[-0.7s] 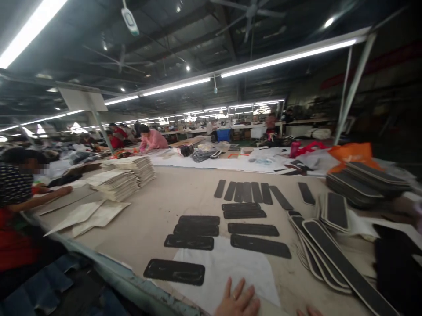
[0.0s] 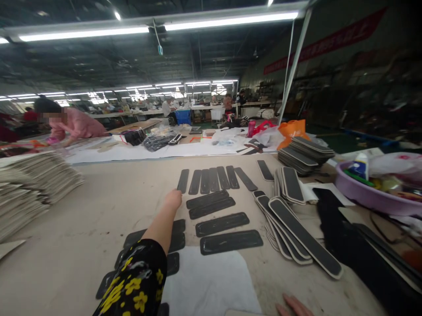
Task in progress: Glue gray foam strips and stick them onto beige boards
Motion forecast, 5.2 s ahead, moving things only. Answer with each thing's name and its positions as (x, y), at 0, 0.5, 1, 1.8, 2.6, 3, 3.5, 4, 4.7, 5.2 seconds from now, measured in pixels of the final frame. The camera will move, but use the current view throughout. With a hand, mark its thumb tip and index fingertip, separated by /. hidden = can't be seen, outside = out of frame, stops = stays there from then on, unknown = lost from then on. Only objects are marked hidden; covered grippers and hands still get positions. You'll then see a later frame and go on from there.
gray foam strip: (183, 181) (183, 185) (184, 191) hidden outside outside outside outside outside outside
beige board: (251, 312) (251, 312) (251, 312) (251, 312) (251, 312) (251, 312) (251, 312) (251, 312) outside outside

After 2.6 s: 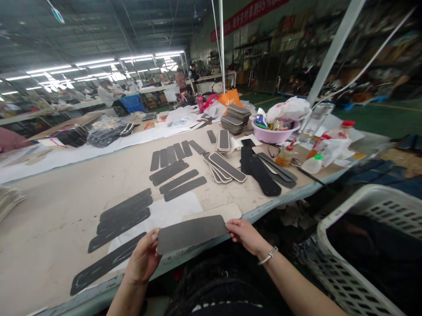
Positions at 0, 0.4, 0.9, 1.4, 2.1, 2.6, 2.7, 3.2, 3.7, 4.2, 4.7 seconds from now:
gray foam strip: (192, 233) (208, 218) (209, 217) (209, 217) (208, 215) stops
beige board: (212, 214) (212, 214) (212, 214) (212, 214) (213, 223) (216, 222) (216, 222) (214, 222) (216, 222) (215, 220) (211, 223)
left hand: (159, 235)/(160, 237) (179, 222)/(179, 227) (180, 222)/(182, 224) (183, 221)/(183, 226) (184, 218)/(182, 226) (183, 224)/(183, 218) (183, 223)/(184, 217) (185, 222)/(183, 218) (183, 221)/(182, 218) (190, 218)/(187, 216) (189, 216)/(188, 212)
right hand: (226, 225)/(227, 231) (240, 210)/(242, 217) (239, 211)/(241, 218) (240, 212)/(241, 218) (240, 213)/(241, 217) (240, 213)/(241, 218) (240, 213)/(241, 217) (241, 211)/(241, 215) stops

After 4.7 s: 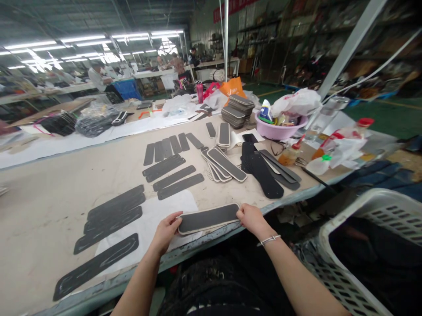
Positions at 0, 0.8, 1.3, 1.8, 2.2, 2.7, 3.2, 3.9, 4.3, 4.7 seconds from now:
left hand: (184, 219)/(184, 214) (182, 225)/(179, 223) (181, 229)/(176, 227) (180, 229)/(176, 227) (181, 228)/(179, 224) (182, 222)/(181, 226) stops
right hand: (241, 213)/(241, 216) (241, 213)/(241, 216) (241, 212)/(242, 215) (241, 212)/(242, 215) (242, 213)/(242, 217) (242, 213)/(242, 217) (241, 213)/(242, 217) (241, 213)/(243, 217) (245, 208)/(249, 215) (196, 239)/(200, 214)

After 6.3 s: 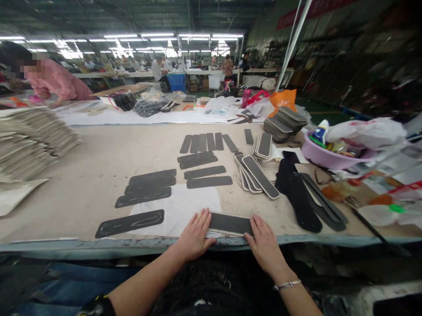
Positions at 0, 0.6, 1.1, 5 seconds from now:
gray foam strip: (229, 224) (236, 228) (261, 177) hidden
beige board: (229, 228) (236, 231) (260, 178) hidden
right hand: (248, 234)/(251, 219) (256, 229)/(255, 226) (278, 187)/(282, 184) unknown

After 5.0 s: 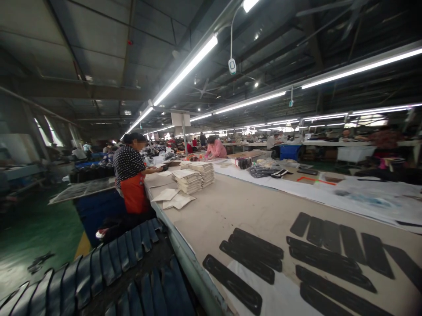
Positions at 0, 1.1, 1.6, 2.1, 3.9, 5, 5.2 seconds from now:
gray foam strip: (405, 263) (405, 263) (405, 263) (405, 263) outside outside outside

